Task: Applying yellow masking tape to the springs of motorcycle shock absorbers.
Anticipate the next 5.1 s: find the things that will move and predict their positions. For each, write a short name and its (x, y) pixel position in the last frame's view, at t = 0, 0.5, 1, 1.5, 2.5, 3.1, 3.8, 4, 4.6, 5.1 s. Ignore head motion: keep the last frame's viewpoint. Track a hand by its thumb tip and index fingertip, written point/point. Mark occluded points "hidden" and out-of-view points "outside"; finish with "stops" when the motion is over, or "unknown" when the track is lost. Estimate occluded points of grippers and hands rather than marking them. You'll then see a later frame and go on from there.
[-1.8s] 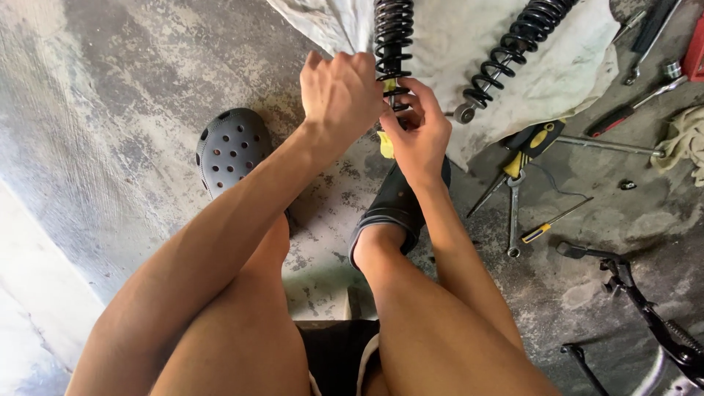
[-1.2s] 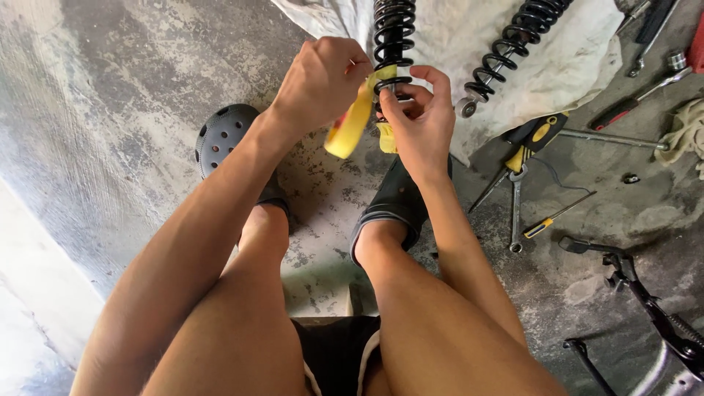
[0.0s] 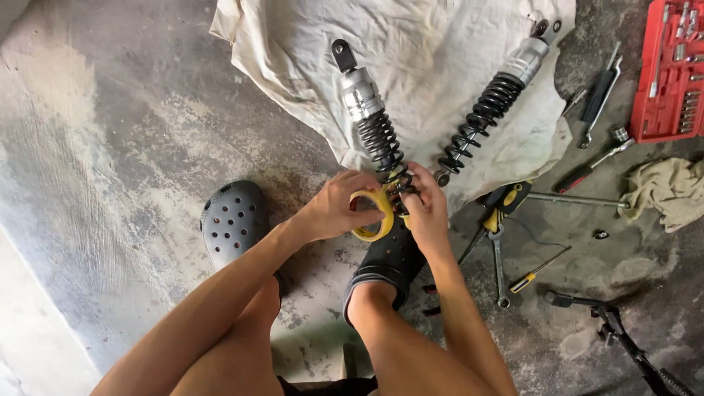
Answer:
silver shock absorber with black spring: (375, 130) (351, 113) (316, 104) (308, 109) (342, 70) (324, 116) (290, 146) stops
roll of yellow masking tape: (371, 215) (332, 215) (314, 207) (321, 186) (290, 191) (289, 203) (307, 224) (306, 242) (303, 308) outside
left hand: (380, 218)/(377, 187) (370, 201)/(365, 194) (342, 175)/(340, 175) (342, 148)/(345, 151) (316, 155)/(321, 153) (326, 169)/(331, 168) (339, 191)/(343, 195) (337, 214)/(342, 215) (343, 305)/(348, 265) outside/(325, 375)
right hand: (405, 194)/(405, 162) (381, 202)/(399, 161) (345, 176)/(362, 146) (352, 154)/(364, 122) (395, 101)/(407, 86) (365, 158)/(387, 130) (359, 181)/(355, 165) (367, 187)/(366, 186) (393, 271)/(404, 260) (427, 323)/(472, 306)

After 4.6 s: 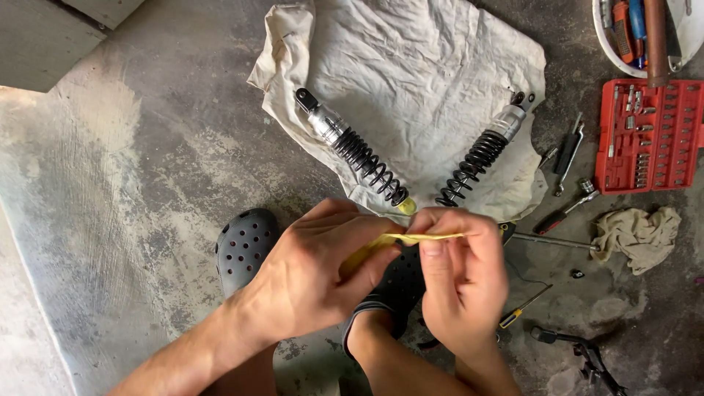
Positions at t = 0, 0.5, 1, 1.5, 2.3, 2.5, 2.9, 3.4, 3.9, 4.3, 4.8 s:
roll of yellow masking tape: (361, 259) (380, 289) (369, 282) (381, 265) (386, 289) (391, 278) (390, 273) (380, 278) (337, 229) (314, 241) (324, 238)
left hand: (391, 260)/(399, 223) (421, 322)/(423, 218) (407, 276)/(414, 249) (406, 244)/(392, 233) (430, 270)/(427, 245) (428, 256)/(416, 239) (433, 256)/(425, 227) (415, 244)/(430, 212) (380, 180)/(377, 197) (350, 199)/(348, 208) (359, 191)/(357, 198)
right hand: (427, 240)/(435, 231) (464, 246)/(494, 237) (464, 246)/(491, 232) (464, 231)/(486, 223) (461, 239)/(487, 234) (457, 239)/(477, 237) (483, 233)/(505, 223) (434, 196)/(441, 182) (391, 161)/(403, 157) (407, 168)/(409, 154) (392, 186)/(394, 174)

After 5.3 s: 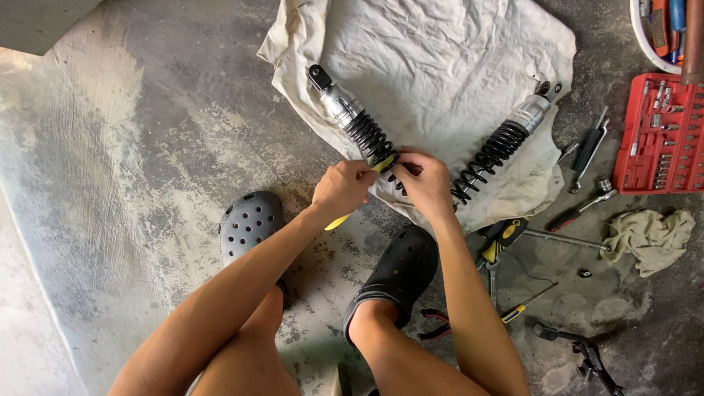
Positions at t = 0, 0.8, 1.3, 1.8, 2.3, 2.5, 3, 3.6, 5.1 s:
silver shock absorber with black spring: (363, 130) (366, 123) (365, 129) (369, 133) (368, 139) (361, 141) (359, 135) (369, 131) (387, 123)
roll of yellow masking tape: (339, 217) (325, 208) (316, 202) (316, 199) (317, 197) (318, 199) (347, 218) (349, 218) (352, 207)
left hand: (374, 173)/(373, 179) (376, 169)/(369, 182) (373, 164)/(366, 176) (378, 164)/(356, 176) (378, 167)/(361, 180) (378, 169)/(360, 179) (380, 167)/(373, 175) (375, 168)/(364, 175) (362, 163)/(368, 156)
right hand: (396, 168)/(396, 157) (397, 160)/(398, 161) (395, 163)/(398, 163) (397, 164)/(397, 160) (398, 171)/(405, 165) (409, 174)/(403, 167) (387, 184)/(395, 166) stops

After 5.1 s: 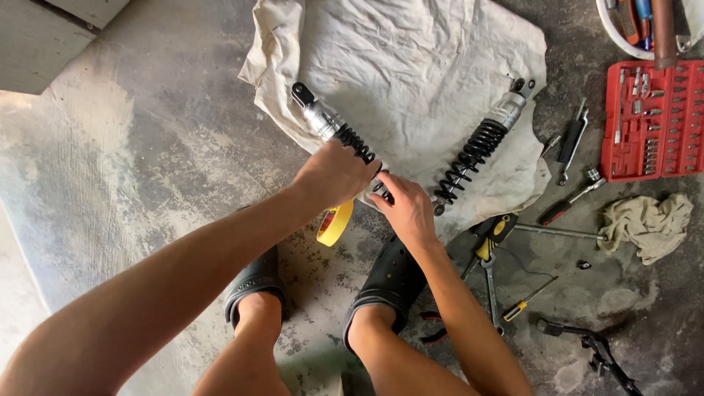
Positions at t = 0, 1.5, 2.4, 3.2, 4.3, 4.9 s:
silver shock absorber with black spring: (345, 139) (393, 156) (364, 174) (351, 177) (345, 186) (352, 187)
roll of yellow masking tape: (334, 221) (339, 239) (314, 263) (322, 252) (322, 240) (341, 244)
left hand: (340, 178)/(346, 171) (367, 233)/(361, 230) (355, 274)/(349, 268) (355, 248)/(318, 264) (333, 248)/(323, 210) (329, 323)/(361, 250)
right hand: (371, 196)/(381, 174) (409, 240)/(408, 225) (373, 266)/(387, 238) (364, 260)/(384, 236) (364, 267)/(378, 240) (368, 268)/(384, 244)

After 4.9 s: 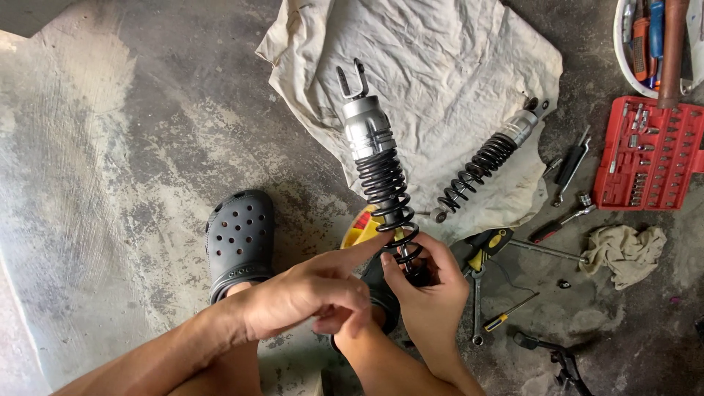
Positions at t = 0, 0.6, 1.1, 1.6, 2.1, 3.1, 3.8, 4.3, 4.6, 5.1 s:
silver shock absorber with black spring: (380, 173) (354, 171) (332, 187) (310, 162) (362, 154) (362, 141) (374, 152) (355, 159) stops
roll of yellow masking tape: (362, 230) (386, 216) (395, 204) (361, 176) (357, 202) (352, 194) (345, 240) (341, 242) (340, 270) (328, 288)
left hand: (356, 306)/(386, 237) (370, 240)/(370, 248) (357, 249)/(361, 258) (328, 241)/(352, 235) (347, 251)/(374, 232) (364, 256)/(372, 206) (357, 236)/(364, 220) (342, 236)/(328, 251) (350, 238)/(336, 252) (355, 234)/(349, 246)
right hand: (387, 257)/(406, 234) (378, 255)/(420, 243) (366, 275)/(414, 253) (356, 273)/(377, 263) (400, 262)/(360, 269) (386, 226)/(384, 219) (410, 231)/(394, 238) (384, 245)/(388, 232) (381, 245)/(385, 232) (386, 243)/(381, 237)

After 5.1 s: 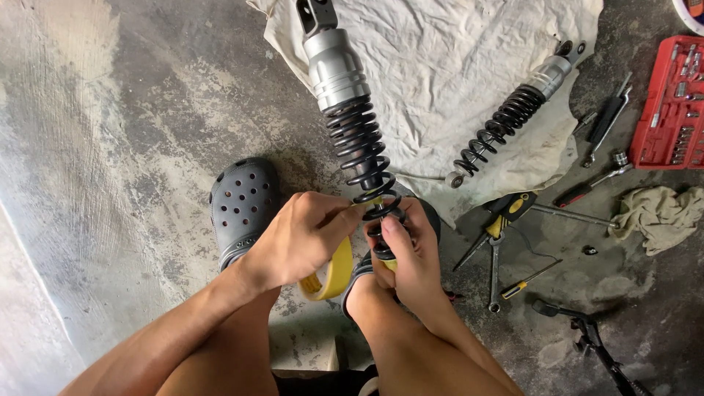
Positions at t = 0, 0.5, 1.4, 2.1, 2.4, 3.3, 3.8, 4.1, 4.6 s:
silver shock absorber with black spring: (353, 130) (369, 140) (380, 133) (311, 108) (335, 113) (368, 102) (373, 104) (390, 125) (392, 153)
roll of yellow masking tape: (326, 270) (315, 274) (318, 248) (315, 223) (305, 245) (284, 248) (279, 257) (299, 291) (324, 300)
left hand: (354, 212)/(348, 224) (369, 225)/(362, 256) (364, 221)/(371, 186) (342, 212)/(315, 198) (323, 222)/(304, 207) (337, 208)/(334, 239) (349, 223)/(343, 249) (359, 238)/(358, 219) (355, 277)/(346, 272)
right hand: (388, 221)/(383, 214) (419, 219)/(379, 260) (424, 219)/(377, 248) (374, 227)/(363, 185) (343, 236)/(352, 218) (350, 227)/(364, 186) (375, 254)/(362, 169) (417, 279)/(357, 202) (427, 306)/(341, 240)

